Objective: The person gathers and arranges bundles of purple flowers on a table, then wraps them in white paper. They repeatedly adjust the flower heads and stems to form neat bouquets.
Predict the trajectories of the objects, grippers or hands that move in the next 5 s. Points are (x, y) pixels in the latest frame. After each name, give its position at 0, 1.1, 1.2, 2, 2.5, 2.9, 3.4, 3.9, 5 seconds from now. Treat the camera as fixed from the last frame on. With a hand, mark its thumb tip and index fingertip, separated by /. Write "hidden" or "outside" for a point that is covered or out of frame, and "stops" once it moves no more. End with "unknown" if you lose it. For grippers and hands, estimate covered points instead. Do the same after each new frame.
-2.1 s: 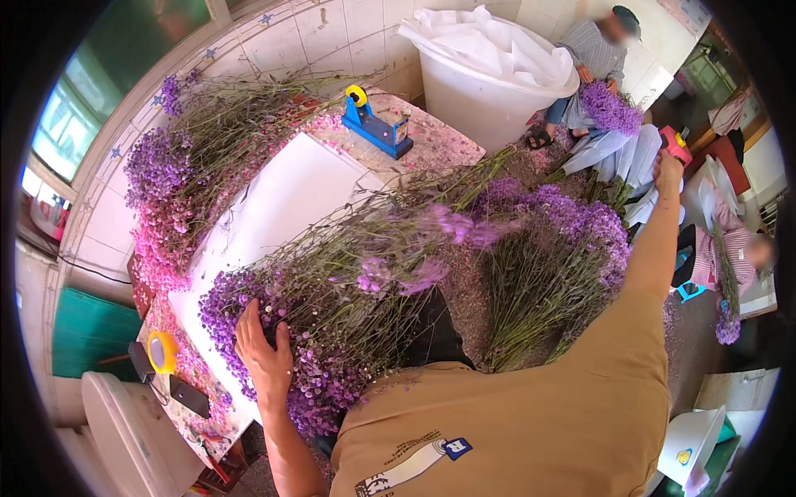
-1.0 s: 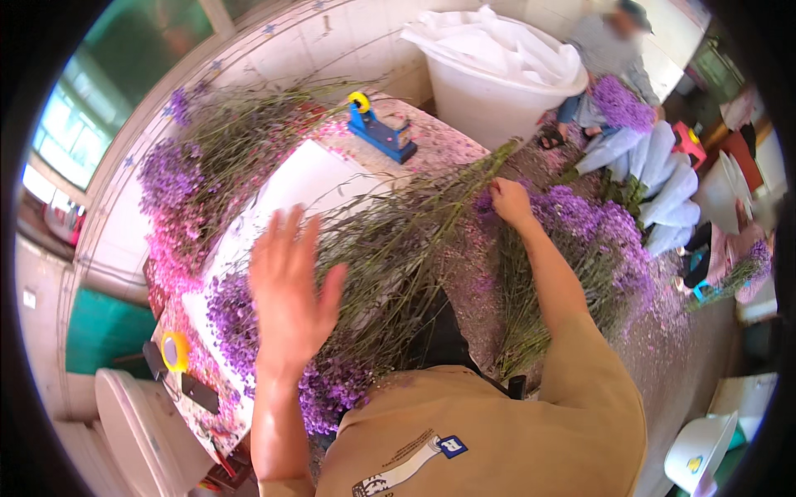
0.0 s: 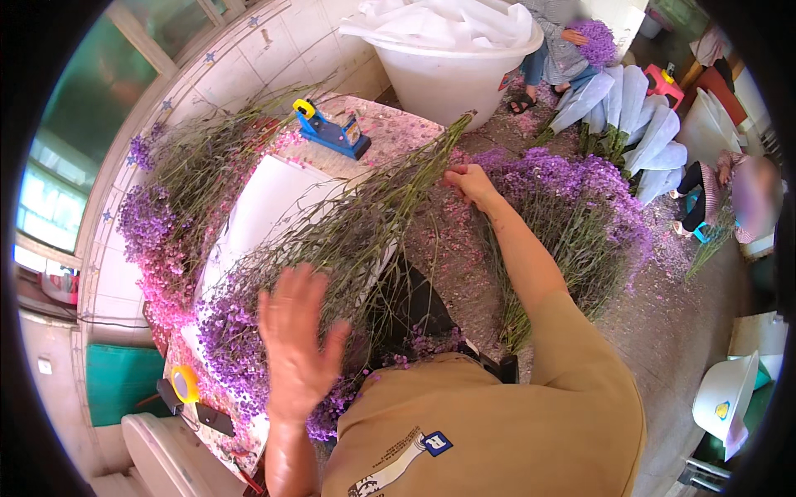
large purple flower bouquet: (330, 261) (321, 265) (323, 263) (329, 261) (326, 255) (334, 255) (305, 254) (324, 251) (326, 260)
handful of loose purple flower sprigs: (423, 248) (415, 254) (417, 254) (442, 230) (430, 212) (438, 217) (441, 184) (435, 153) (464, 131)
left hand: (342, 325)/(320, 276) (347, 327)/(329, 292) (347, 328)/(329, 293) (342, 351)/(327, 304) (343, 285)/(332, 244) (341, 296)/(325, 258) (390, 189)/(394, 170) (414, 147)/(407, 144) (400, 143)/(401, 137)
right hand: (446, 174)/(443, 179) (430, 203)/(433, 196) (437, 207)/(440, 199) (483, 176)/(480, 188) (446, 159)/(454, 167) (458, 165)/(463, 169) (458, 141)/(466, 146) (440, 140)/(452, 141) (489, 98)/(494, 101)

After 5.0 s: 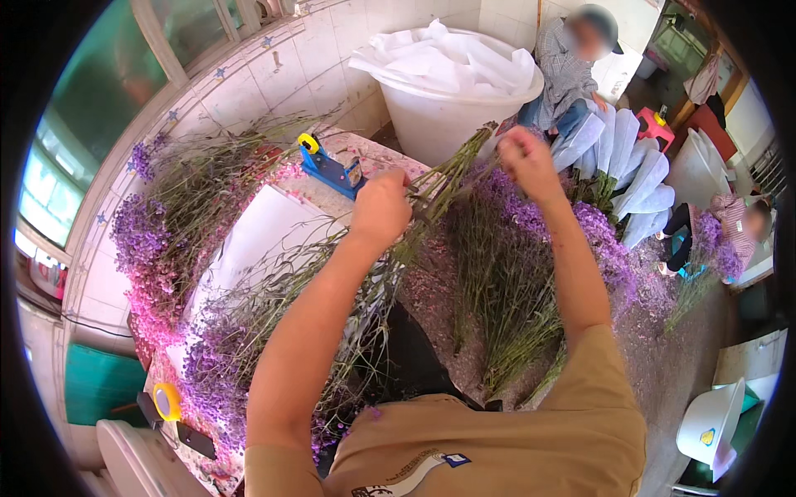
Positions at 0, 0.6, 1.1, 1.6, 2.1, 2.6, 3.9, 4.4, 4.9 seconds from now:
large purple flower bouquet: (321, 298) (311, 300) (309, 310) (297, 323) (297, 323) (297, 323) (306, 331) (213, 283) (272, 319)
handful of loose purple flower sprigs: (466, 186) (554, 169) (616, 216) (461, 256) (236, 318) outside hidden hidden hidden
left hand: (404, 193)/(406, 187) (386, 181)/(386, 174) (376, 209)/(371, 200) (367, 302)/(349, 244) (299, 343)/(317, 337) unknown
right hand: (493, 156)/(497, 159) (646, 137)/(645, 145) (676, 170)/(669, 169) (436, 211)/(427, 219) (370, 236)/(326, 175) (321, 236)/(299, 213) (299, 302)/(293, 288) (265, 278)/(187, 269) (301, 347)/(242, 330)

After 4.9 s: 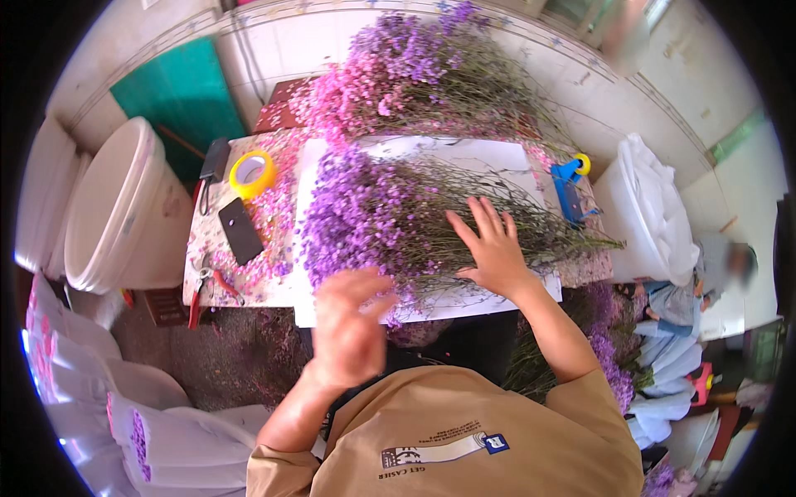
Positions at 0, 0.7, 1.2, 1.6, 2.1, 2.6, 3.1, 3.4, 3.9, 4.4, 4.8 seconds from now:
large purple flower bouquet: (429, 224) (457, 231) (444, 230) (440, 228) (446, 239) (452, 241) (459, 243) stops
few thin purple flower sprigs: hidden hidden hidden hidden hidden hidden hidden hidden (557, 279) (550, 291) (592, 344)
left hand: (373, 311)/(392, 288) (431, 218)/(421, 177) (410, 217)/(403, 195) (401, 222)/(394, 201) (413, 228)/(406, 204) unknown
right hand: (461, 273)/(449, 214) (489, 270)/(492, 250) (608, 202)/(611, 197) (616, 216)/(619, 219) (602, 250)/(602, 250) (698, 259)/(695, 254) (714, 325)/(713, 329) (633, 283)/(630, 289) (580, 274)/(581, 285) (585, 286)/(587, 288) (681, 357)/(677, 356)

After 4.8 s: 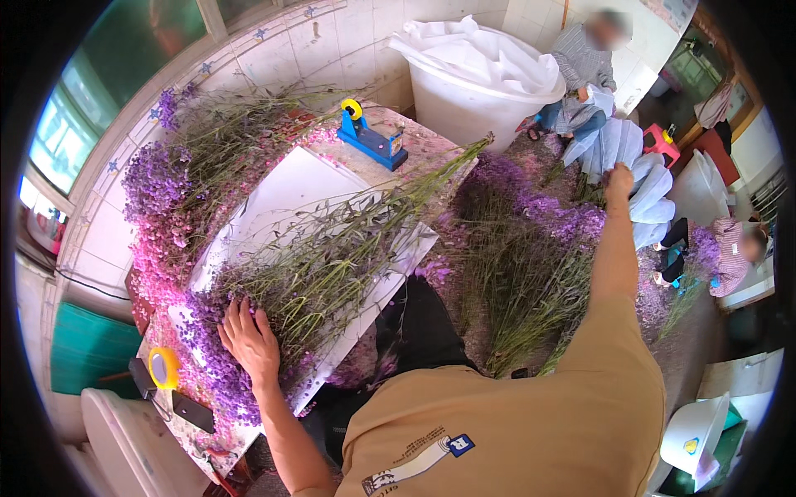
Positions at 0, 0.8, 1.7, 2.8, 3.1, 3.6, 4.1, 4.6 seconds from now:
large purple flower bouquet: (313, 273) (284, 298) (284, 298) (293, 310) (278, 315) (273, 311) (290, 327) (276, 331)
white wrapping paper sheet: (305, 267) (305, 267) (305, 267) (305, 267) (305, 267) (305, 267) (311, 290) (295, 296)
few thin purple flower sprigs: (522, 224) (394, 307) hidden hidden hidden hidden hidden hidden
left hand: (257, 310)/(243, 300) (386, 342)/(351, 291) (297, 474)/(280, 470) (286, 366)/(281, 341) (273, 369)/(269, 345) (321, 407)/(314, 401) (355, 377)/(350, 369) (333, 371)/(322, 364)
right hand: (614, 159)/(609, 162) (375, 259)/(376, 280) (356, 208)/(347, 192) (306, 368)/(247, 330) (280, 362)/(229, 341) (253, 335)/(217, 324) (274, 362)/(233, 348) (260, 366)/(230, 357)

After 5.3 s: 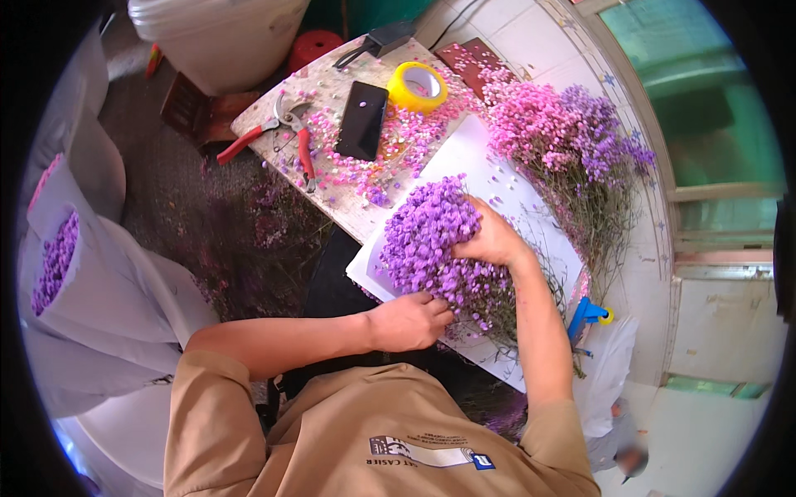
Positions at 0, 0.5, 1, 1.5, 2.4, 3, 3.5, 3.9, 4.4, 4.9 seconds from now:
large purple flower bouquet: (458, 258) (468, 307) (506, 314) (493, 282) (453, 316) (483, 281) (471, 296) (486, 293) (518, 281) (486, 295)
white wrapping paper sheet: (458, 255) (500, 273) (486, 304) (511, 288) (480, 308) (498, 275) (493, 298) (502, 302) (532, 291) (496, 299)
left hand: (426, 332)/(426, 325) (428, 313)/(431, 300) (430, 257)/(428, 242) (436, 279)/(496, 247) (402, 289)/(459, 268) (426, 259)/(484, 225) (416, 259)/(445, 233) (418, 235)/(439, 212) (450, 234)/(492, 216) (454, 308)/(499, 264)
right hand: (451, 253)/(448, 200) (428, 271)/(414, 252) (480, 340)/(526, 262) (473, 297)/(479, 235) (465, 347)/(478, 311) (501, 297)/(494, 270) (477, 321)/(477, 271) (480, 301)/(480, 255) (500, 284)/(515, 252) (482, 339)/(503, 308)

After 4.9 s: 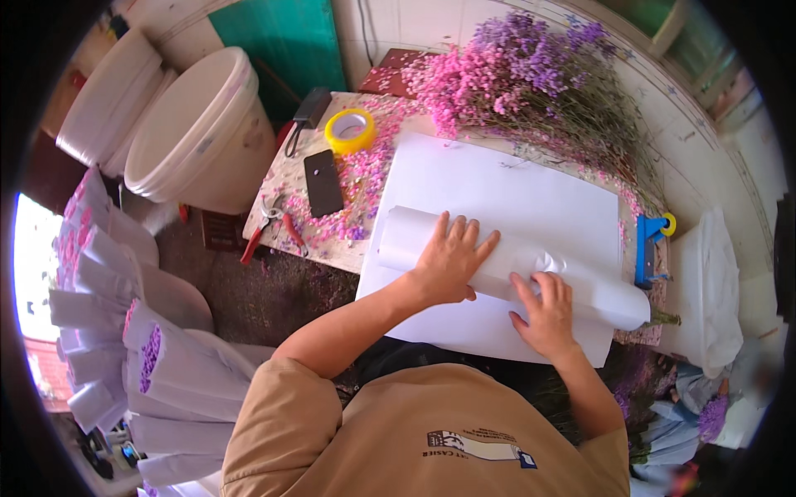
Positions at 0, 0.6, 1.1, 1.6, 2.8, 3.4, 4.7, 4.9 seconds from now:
large purple flower bouquet: (510, 267) (482, 264) (482, 260) (484, 268) (542, 284) (518, 280) (544, 281) (524, 277)
white wrapping paper sheet: (510, 267) (482, 264) (482, 260) (484, 268) (542, 284) (519, 280) (544, 281) (524, 277)
left hand: (472, 294)/(493, 233) (498, 303)/(501, 250) (498, 300)/(500, 247) (496, 302)/(498, 251) (449, 301)/(485, 244) (463, 300)/(493, 242) (456, 247)/(465, 226) (400, 233)/(394, 209)
right hand: (518, 313)/(517, 274) (519, 310)/(516, 235) (521, 310)/(515, 234) (516, 315)/(515, 238) (653, 286)/(649, 293) (496, 280)/(497, 294) (654, 290)/(649, 297) (653, 287)/(657, 296)

